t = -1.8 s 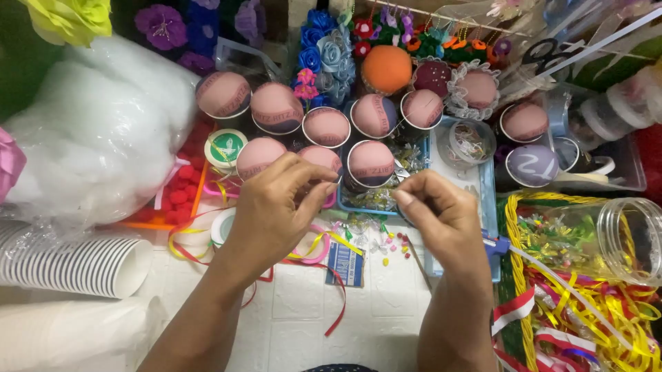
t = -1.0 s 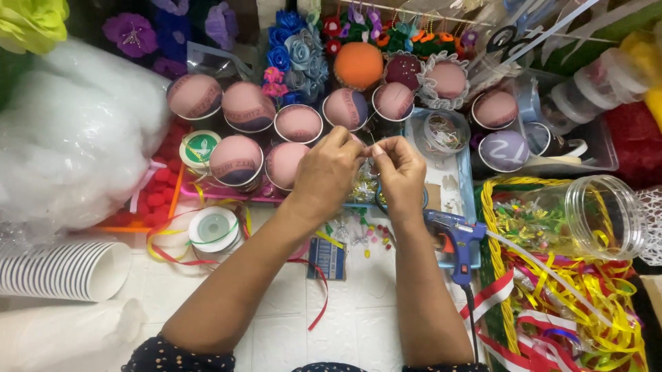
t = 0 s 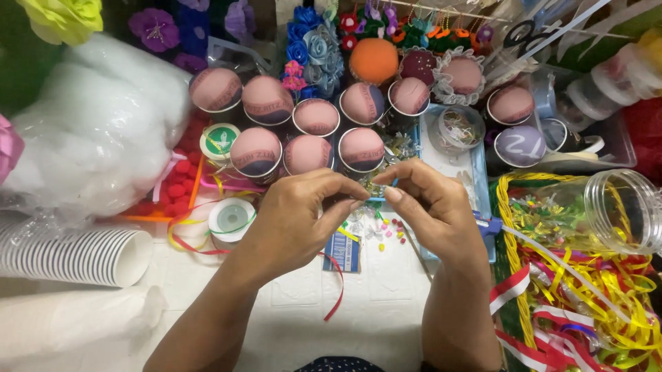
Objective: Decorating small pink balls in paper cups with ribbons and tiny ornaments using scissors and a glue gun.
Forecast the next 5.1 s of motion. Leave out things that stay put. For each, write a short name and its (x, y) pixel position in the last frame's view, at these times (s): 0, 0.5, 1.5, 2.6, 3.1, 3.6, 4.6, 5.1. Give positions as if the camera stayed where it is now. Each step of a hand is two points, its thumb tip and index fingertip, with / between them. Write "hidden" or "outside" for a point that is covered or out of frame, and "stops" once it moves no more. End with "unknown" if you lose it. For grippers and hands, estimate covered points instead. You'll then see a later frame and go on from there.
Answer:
thin pale thread: (375, 196) (383, 198) (407, 218) (385, 222) (382, 221) (406, 224) (370, 188) (366, 154)
left hand: (355, 200)/(368, 196) (354, 206)/(365, 203) (396, 243)/(403, 210) (377, 218)/(374, 222) (370, 212)/(374, 217) (346, 184)/(354, 192) (353, 179)/(358, 184) (320, 158)/(334, 150)
right hand: (388, 191)/(374, 181) (401, 183)/(398, 195) (424, 225)/(426, 233) (469, 273)/(458, 245) (392, 228)/(387, 241) (473, 272)/(460, 277) (385, 216)/(376, 181) (427, 161)/(402, 148)

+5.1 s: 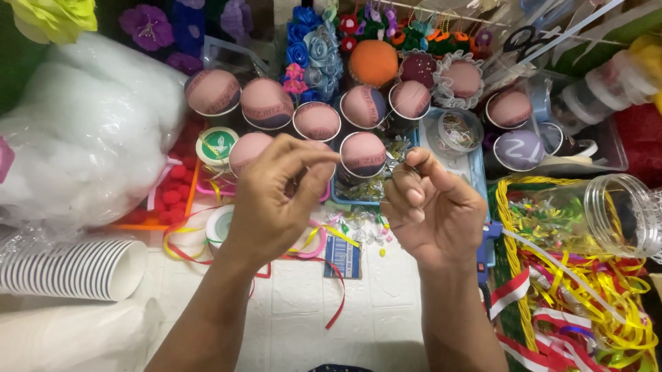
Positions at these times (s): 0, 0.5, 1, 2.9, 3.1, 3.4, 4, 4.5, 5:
thin pale thread: (374, 161) (375, 177) (353, 200) (376, 210) (388, 201) (373, 184) (372, 185) (373, 174) (376, 178)
left hand: (329, 166)/(342, 158) (352, 194)/(350, 199) (345, 192)/(343, 207) (364, 208)/(371, 192) (360, 201)/(364, 186) (355, 188)/(353, 158) (365, 185)/(369, 179) (352, 175)/(358, 150) (367, 187)/(366, 180)
right hand: (435, 168)/(411, 155) (424, 163)/(395, 163) (360, 208)/(347, 185) (448, 314)/(452, 295) (423, 219)/(421, 217) (389, 181)/(388, 189) (375, 191)/(376, 195) (384, 182)/(383, 188) (386, 175)/(387, 182)

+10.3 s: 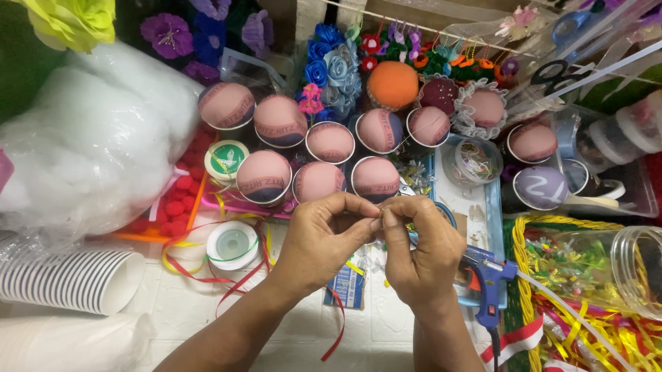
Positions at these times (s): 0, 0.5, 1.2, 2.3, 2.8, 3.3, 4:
right hand: (392, 211)/(386, 215) (393, 211)/(385, 215) (394, 211)/(386, 215) (394, 211)/(386, 216) (392, 209)/(386, 216) (391, 209)/(386, 216) (394, 206)/(378, 197)

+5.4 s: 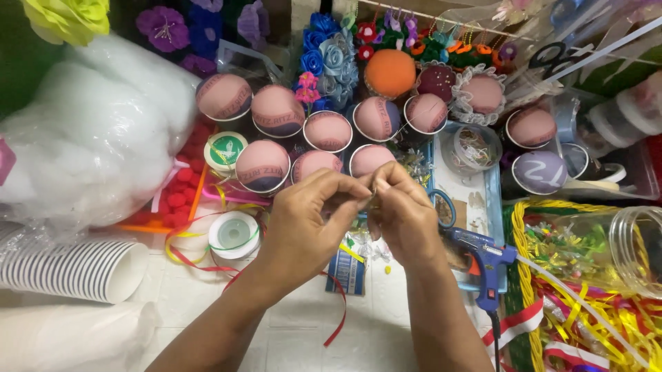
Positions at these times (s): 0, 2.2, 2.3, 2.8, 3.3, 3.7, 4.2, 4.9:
thin pale thread: (373, 192) (351, 133) (360, 160) (358, 172) (361, 192) (377, 224) (371, 230) (368, 222)
right hand: (381, 186)/(377, 190) (374, 230)/(375, 240) (374, 231)/(375, 241) (375, 231)/(370, 240) (380, 228)/(375, 234) (382, 228)/(378, 235) (381, 228)/(376, 234) (427, 221)/(433, 206)

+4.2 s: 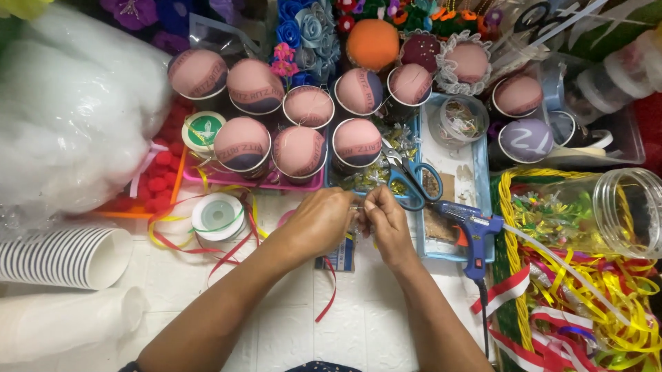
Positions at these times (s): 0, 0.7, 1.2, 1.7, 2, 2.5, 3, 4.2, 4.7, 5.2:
blue-handled scissors: (405, 176) (405, 174) (408, 174) (444, 204) (397, 280) (374, 260) (373, 256) (397, 170) stops
thin pale thread: (358, 205) (353, 196) (352, 196) (351, 193) (349, 190) (351, 187) (351, 187) (354, 192) hidden hidden
left hand: (353, 214)/(355, 205) (344, 196)/(349, 191) (343, 195)/(347, 192) (344, 192)/(346, 195) (344, 190)/(345, 197) (346, 191)/(347, 199) (344, 190)/(348, 199) (345, 192)/(352, 187) (341, 203)/(354, 171) (349, 234)/(369, 155)
right hand: (368, 202)/(364, 209) (414, 193)/(419, 178) (425, 196)/(428, 179) (444, 241)/(453, 229) (412, 301)/(389, 313) (385, 275)/(367, 292) (383, 272)/(369, 289) (412, 198)/(408, 187) (425, 359)/(414, 340) (396, 237)/(382, 217)

